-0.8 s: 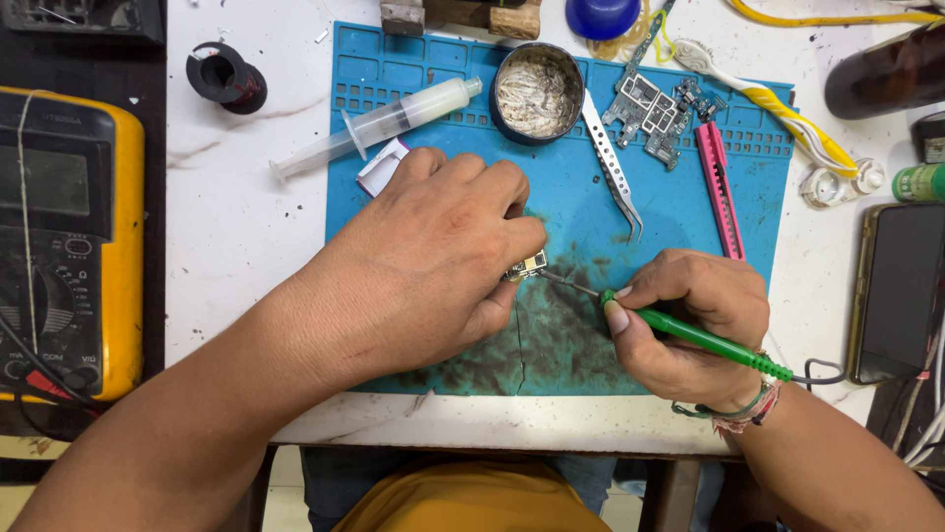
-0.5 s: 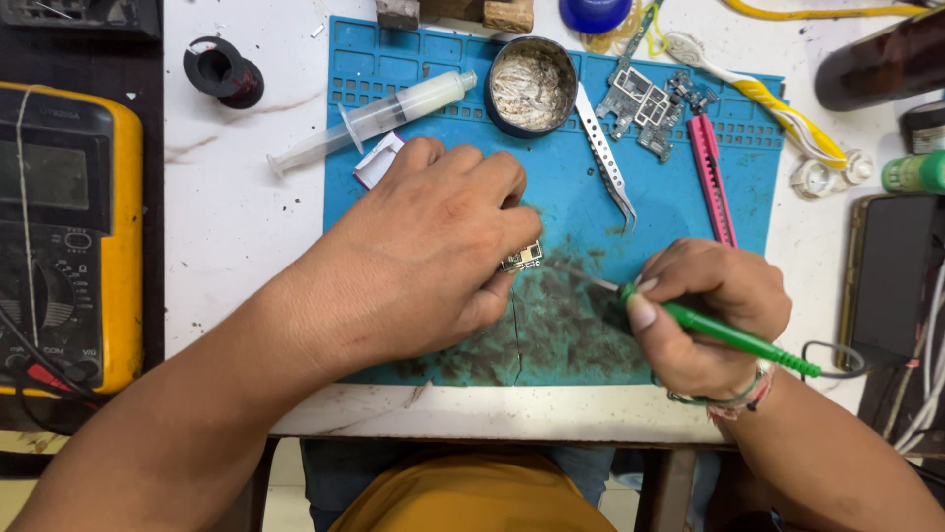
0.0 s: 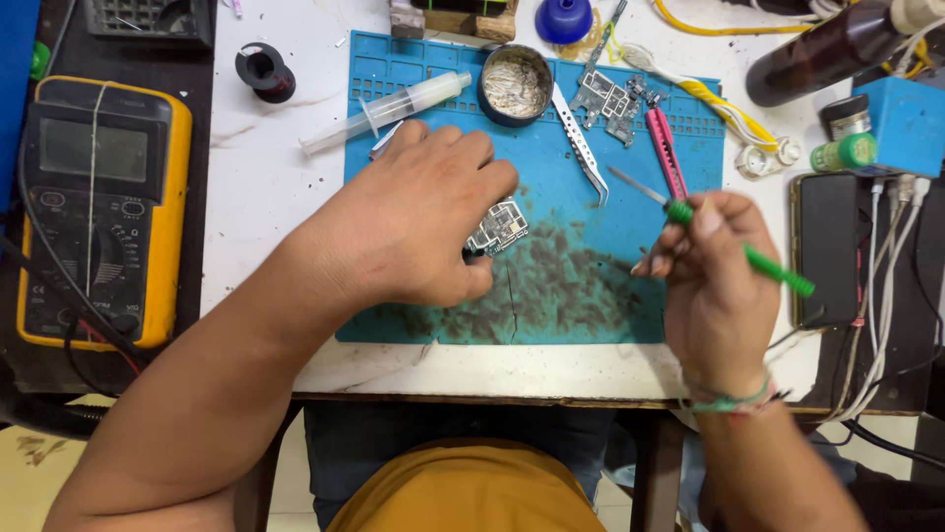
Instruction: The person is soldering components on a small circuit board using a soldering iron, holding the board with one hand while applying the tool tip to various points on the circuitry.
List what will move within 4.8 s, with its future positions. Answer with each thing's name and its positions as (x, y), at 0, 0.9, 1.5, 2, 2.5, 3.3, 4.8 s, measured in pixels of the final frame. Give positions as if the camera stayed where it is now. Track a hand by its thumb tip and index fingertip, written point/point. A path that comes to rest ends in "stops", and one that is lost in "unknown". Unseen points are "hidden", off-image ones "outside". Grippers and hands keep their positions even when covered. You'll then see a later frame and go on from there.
green soldering iron: (718, 239) (623, 376) (612, 360) (614, 351) (612, 350) stops
small circuit board with gold patch: (496, 228) (497, 269) (491, 264) (495, 259) stops
left hand: (480, 268)/(497, 191) (490, 320)/(503, 257) (499, 320)/(498, 262) (502, 313)/(500, 256) stops
right hand: (713, 213)/(697, 205) (593, 354)/(610, 340) (582, 338)/(599, 323) (581, 331)/(594, 317) (581, 329)/(595, 313) (579, 332)/(592, 315) (577, 326)/(592, 307)

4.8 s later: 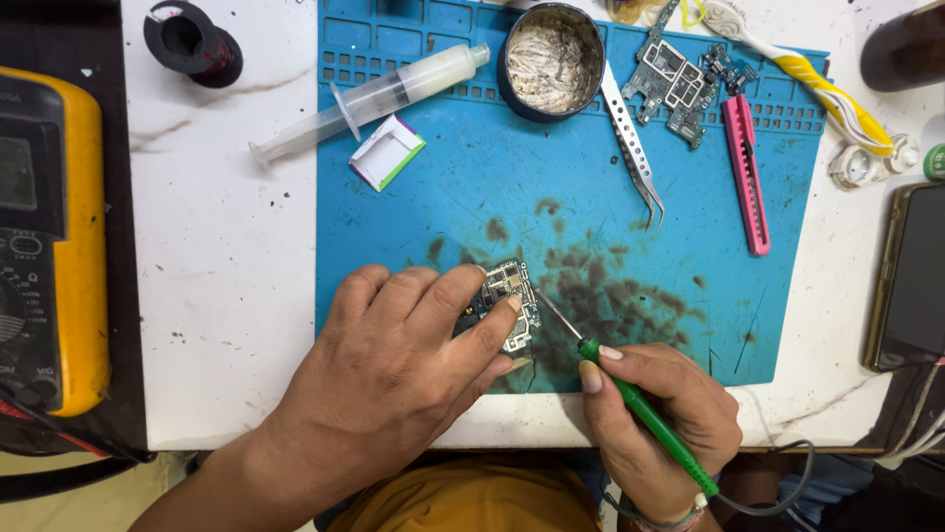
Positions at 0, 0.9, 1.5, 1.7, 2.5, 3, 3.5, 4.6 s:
green soldering iron: (629, 395) (630, 390) (624, 391) (623, 391) (670, 341) (591, 296) (590, 314) (644, 398)
small circuit board with gold patch: (503, 303) (502, 301) (500, 302) (501, 301) (499, 253) (532, 311) (467, 273) (517, 311)
left hand: (506, 370)/(509, 301) (504, 366)/(508, 301) (503, 367)/(508, 299) (504, 367)/(509, 296) (448, 239)/(474, 235) (514, 366)/(536, 322) (474, 338)/(471, 290) (509, 364)/(502, 274)
right hand: (593, 364)/(613, 349) (596, 362)/(613, 346) (588, 363)/(605, 346) (587, 363)/(602, 347) (662, 342)/(660, 306) (555, 308)/(575, 264) (581, 310)/(571, 266) (611, 368)/(629, 358)

